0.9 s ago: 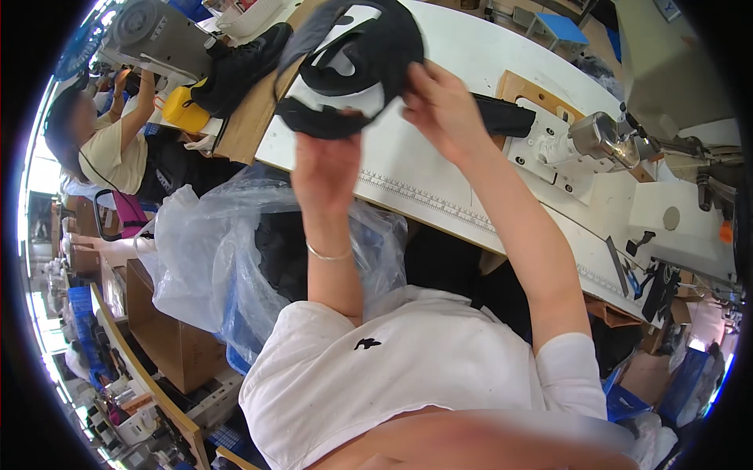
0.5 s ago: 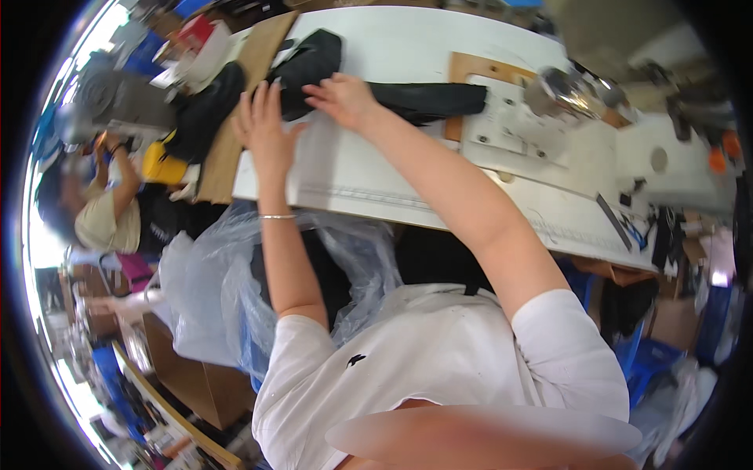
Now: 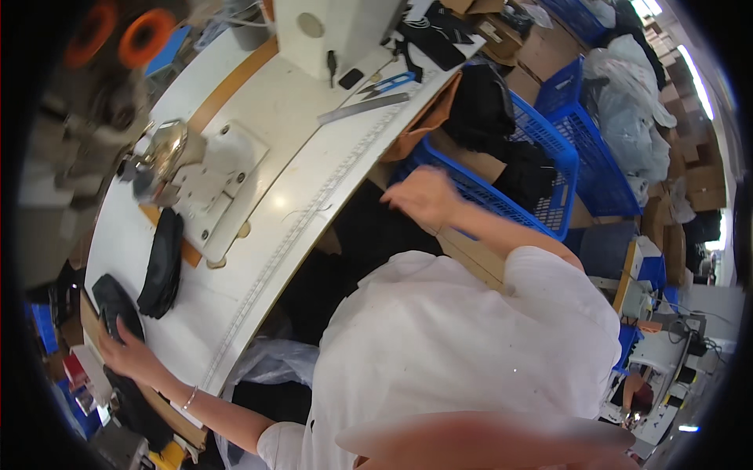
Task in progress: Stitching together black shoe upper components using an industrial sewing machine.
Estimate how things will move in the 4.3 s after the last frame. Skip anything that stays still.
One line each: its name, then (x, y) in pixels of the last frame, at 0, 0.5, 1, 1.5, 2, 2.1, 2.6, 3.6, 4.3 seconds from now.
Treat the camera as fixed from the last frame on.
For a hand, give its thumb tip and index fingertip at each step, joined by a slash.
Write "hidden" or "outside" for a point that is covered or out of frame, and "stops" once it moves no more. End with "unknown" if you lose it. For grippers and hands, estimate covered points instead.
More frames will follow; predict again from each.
large black shoe upper panel: (480, 103) (485, 110) (340, 122) (171, 181) (169, 177) (169, 177) (165, 178) (168, 177) (161, 169)
small black fabric lining piece: hidden (165, 237) (132, 241) (146, 234) (155, 224) (154, 223) (143, 184) (145, 182) (151, 174)
left hand: (118, 315)/(102, 314) (163, 242)/(145, 228) (147, 251)/(113, 235) (181, 234)/(167, 203) (188, 226)/(169, 193) (187, 226)/(169, 193) (170, 215)/(160, 189) (173, 212)/(163, 185) (172, 194)/(161, 186)
right hand: (396, 201)/(388, 196) (510, 111)/(496, 103) (397, 126)/(370, 114) (232, 163)/(206, 168) (233, 167)/(207, 169) (233, 167)/(207, 169) (229, 163)/(197, 164) (229, 155)/(200, 155) (215, 173)/(192, 173)

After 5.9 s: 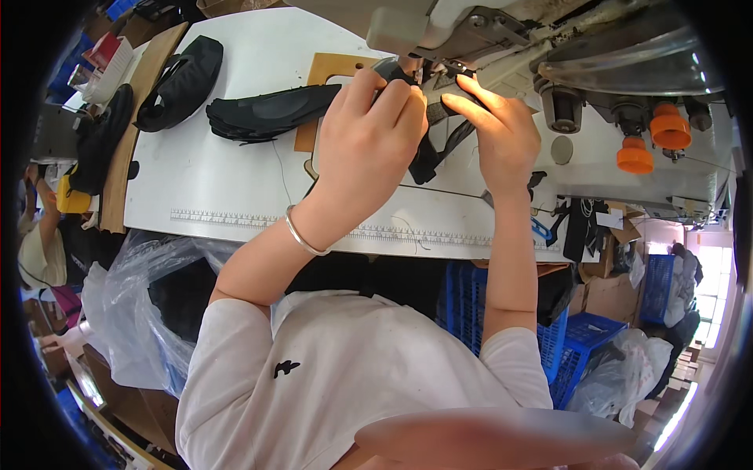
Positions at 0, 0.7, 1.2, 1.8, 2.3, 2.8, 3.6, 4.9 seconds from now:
large black shoe upper panel: (435, 123) (411, 123) (404, 139) (413, 140) (424, 135) (419, 125) (429, 102) (431, 98)
left hand: (409, 115)/(410, 108) (373, 125)/(401, 97) (377, 143)/(400, 135) (383, 151)/(401, 136) (389, 143)/(411, 125) (387, 122)/(410, 104) (405, 137)/(419, 118) (409, 126)/(426, 105)
right hand: (468, 120)/(448, 100) (414, 167)/(431, 117) (415, 170)/(427, 121) (419, 172)/(436, 121) (429, 159)/(443, 112) (432, 138)/(444, 93) (431, 137)/(451, 101) (436, 126)/(449, 94)

